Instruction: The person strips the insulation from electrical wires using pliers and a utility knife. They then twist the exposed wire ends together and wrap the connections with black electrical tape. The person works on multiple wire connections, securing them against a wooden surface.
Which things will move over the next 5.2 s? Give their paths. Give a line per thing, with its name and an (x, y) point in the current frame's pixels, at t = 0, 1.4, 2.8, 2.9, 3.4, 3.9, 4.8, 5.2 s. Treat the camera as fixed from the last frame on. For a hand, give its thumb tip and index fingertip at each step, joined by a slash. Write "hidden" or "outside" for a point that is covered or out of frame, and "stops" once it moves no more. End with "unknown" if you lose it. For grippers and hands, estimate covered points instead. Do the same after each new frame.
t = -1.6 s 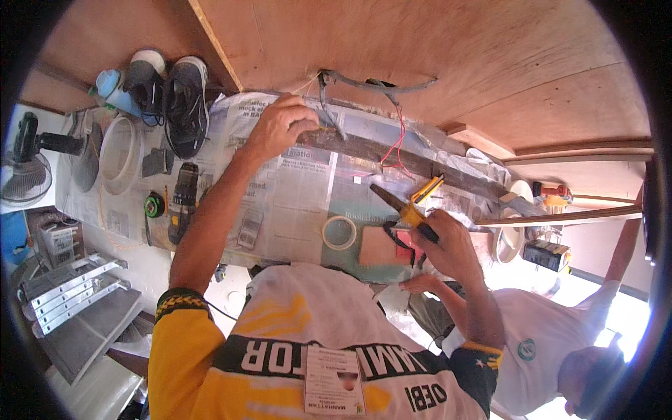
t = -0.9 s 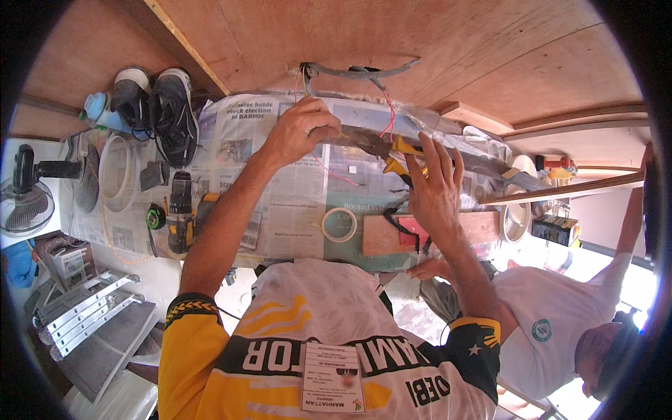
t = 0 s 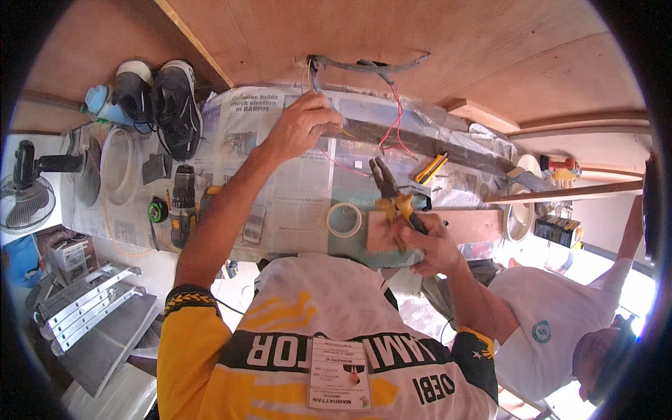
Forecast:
yellow-handled pliers: (397, 202) (390, 175) (399, 191) (401, 182) (399, 163) (405, 178) (383, 203) (407, 213)
yellow wire: (345, 131) (351, 136) (357, 130) (359, 130) (359, 129) (362, 132) (362, 142) (356, 121)
left hand: (331, 128)/(337, 123) (338, 127)/(342, 123) (340, 124)/(342, 118) (341, 124)/(343, 118) (344, 122)/(346, 118) (343, 125)/(345, 119) (334, 133)/(342, 130) (304, 90)/(283, 62)
right hand: (399, 232)/(391, 225) (397, 206)/(400, 206) (399, 230)/(394, 215) (397, 214)/(405, 192) (406, 192)/(410, 177) (403, 204)/(413, 184) (401, 217)/(384, 230) (406, 227)/(396, 233)

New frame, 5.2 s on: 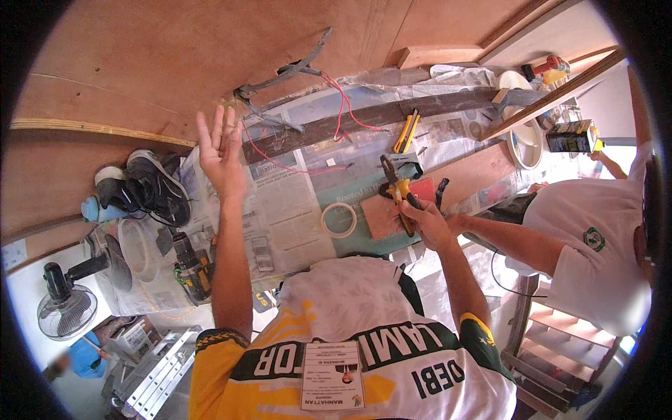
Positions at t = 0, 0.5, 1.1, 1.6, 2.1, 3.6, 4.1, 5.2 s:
yellow-handled pliers: (398, 189) (405, 182) (407, 169) (434, 130) (401, 108) (391, 138) (384, 149) (395, 121)
red wire pair: (344, 105) (344, 105) (344, 105) (346, 98) (335, 92) (333, 111) (330, 112) (328, 108)
left hand: (237, 128)/(211, 112) (261, 145)/(262, 132) (355, 140)/(356, 131) (368, 119)/(371, 111) (314, 96)/(323, 85) (296, 113)/(320, 102) (295, 112)/(316, 102) (324, 110)/(314, 112)
right hand: (403, 204)/(395, 213) (408, 192)/(399, 200) (405, 189)/(398, 194) (439, 154)/(442, 134) (419, 143)/(413, 110) (413, 174)/(406, 140) (394, 179)/(396, 160) (424, 139)/(416, 120)

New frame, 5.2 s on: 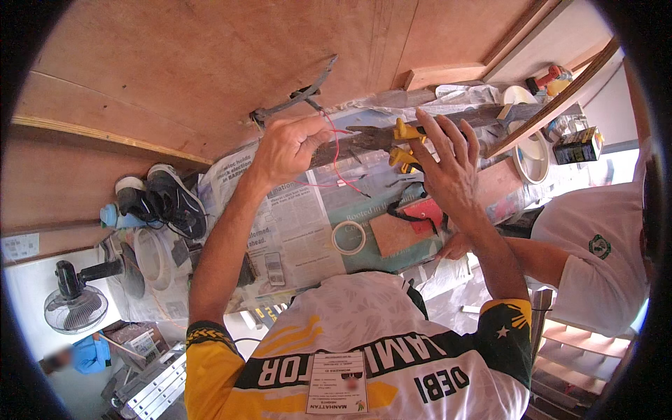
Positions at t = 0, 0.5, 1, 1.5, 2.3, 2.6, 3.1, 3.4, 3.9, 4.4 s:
yellow-handled pliers: (397, 143) (390, 150) (401, 189) (387, 150) (386, 149) (387, 148) (381, 199) (401, 186) (383, 159) (406, 186)
red wire pair: (335, 132) (334, 133) (325, 136) (329, 138) (329, 138) (328, 137) (331, 157) (327, 150) (326, 146) (342, 154)
left hand: (330, 134)/(322, 136) (323, 134)/(319, 133) (304, 141)/(312, 132) (312, 141)/(315, 135) (307, 142)/(314, 136) (316, 139)/(315, 133) (310, 156)/(322, 152) (302, 154)/(313, 146) (304, 149)/(313, 142) (326, 161)/(332, 152)
right hand: (425, 159)/(416, 141) (408, 179)/(403, 160) (408, 216)/(405, 224) (420, 179)/(412, 154) (417, 179)/(412, 160) (419, 177)/(413, 154) (410, 230)/(397, 239) (403, 221)/(400, 209) (418, 190)/(410, 165) (420, 203)/(420, 216)

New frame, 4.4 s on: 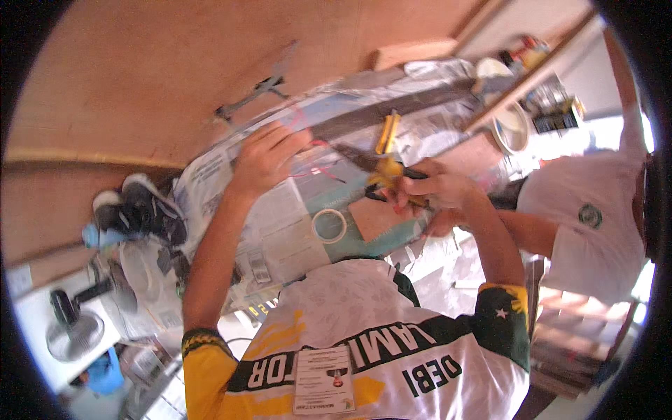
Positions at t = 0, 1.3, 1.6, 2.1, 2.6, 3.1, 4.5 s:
yellow-handled pliers: (384, 170) (455, 169) (451, 176) (451, 168) stops
red wire pair: (316, 142) (340, 141) (327, 138) (347, 141) (346, 133) (343, 152) (328, 153)
short strip of black electrical tape: (435, 202) (435, 202) (435, 202) (439, 201) (416, 160) (364, 149) (349, 156)
left hand: (300, 150)/(305, 140) (331, 148)/(338, 142) (321, 150)/(324, 144) (339, 152)/(346, 143) (347, 138)/(350, 137) (344, 153)/(342, 140) (334, 158)/(333, 152)
right hand: (401, 187)/(401, 200) (457, 177)/(462, 168) (453, 193)/(454, 187) (431, 202)/(436, 205) (408, 164)/(409, 157) (364, 154)/(361, 158) (354, 160)/(359, 159)

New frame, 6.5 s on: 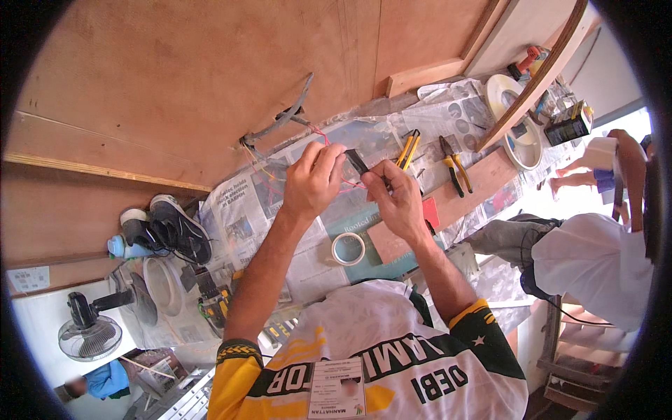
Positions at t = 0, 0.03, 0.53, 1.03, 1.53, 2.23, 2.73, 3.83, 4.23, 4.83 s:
short strip of black electrical tape: (356, 161) (356, 160) (364, 157) (352, 163) (357, 171) (358, 155) (352, 155) (368, 175) (353, 158) (363, 170)
left hand: (342, 157)/(341, 148) (342, 160)/(342, 151) (350, 180)/(350, 170) (345, 173)/(346, 164) (343, 169)/(343, 161) (343, 169)/(345, 159) (341, 158)/(342, 149) (345, 167)/(348, 159) (343, 166)/(348, 154) (351, 170)/(353, 163)
right hand: (369, 172)/(370, 179) (369, 169)/(369, 174) (361, 168)/(344, 158) (378, 181)/(383, 159) (357, 187)/(361, 194) (359, 170)/(342, 163) (356, 167)/(362, 149) (369, 192)/(353, 183) (371, 175)/(377, 155) (374, 176)/(378, 178)

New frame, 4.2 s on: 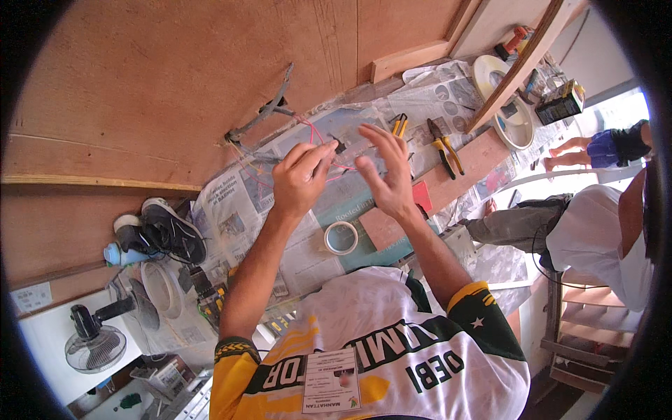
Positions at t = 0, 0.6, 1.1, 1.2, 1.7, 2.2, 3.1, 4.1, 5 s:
red wire pair: (314, 133) (308, 135) (307, 130) (307, 127) (318, 131) (316, 131) (317, 128) (322, 128) (332, 103)
thin red wire: (262, 184) (262, 184) (262, 184) (262, 184) (262, 184) (262, 184) (262, 184) (262, 184) (324, 122)
short strip of black electrical tape: (339, 146) (351, 158) (359, 132) (361, 139) (344, 139) (342, 136) (343, 147) (338, 130) (345, 83)
left hand: (329, 155)/(334, 142) (338, 158)/(339, 151) (347, 158)/(346, 151) (344, 155)/(343, 147) (338, 156)/(339, 150) (335, 153)/(339, 146) (332, 147)/(333, 138) (324, 127)/(322, 120) (328, 86)/(327, 90)
right hand: (358, 162)/(363, 142) (362, 163)/(366, 165) (359, 146)/(342, 138) (362, 150)/(346, 138) (381, 125)/(360, 140) (368, 149)/(355, 148) (352, 153)/(356, 156) (360, 168)/(351, 182) (326, 121)/(325, 116)

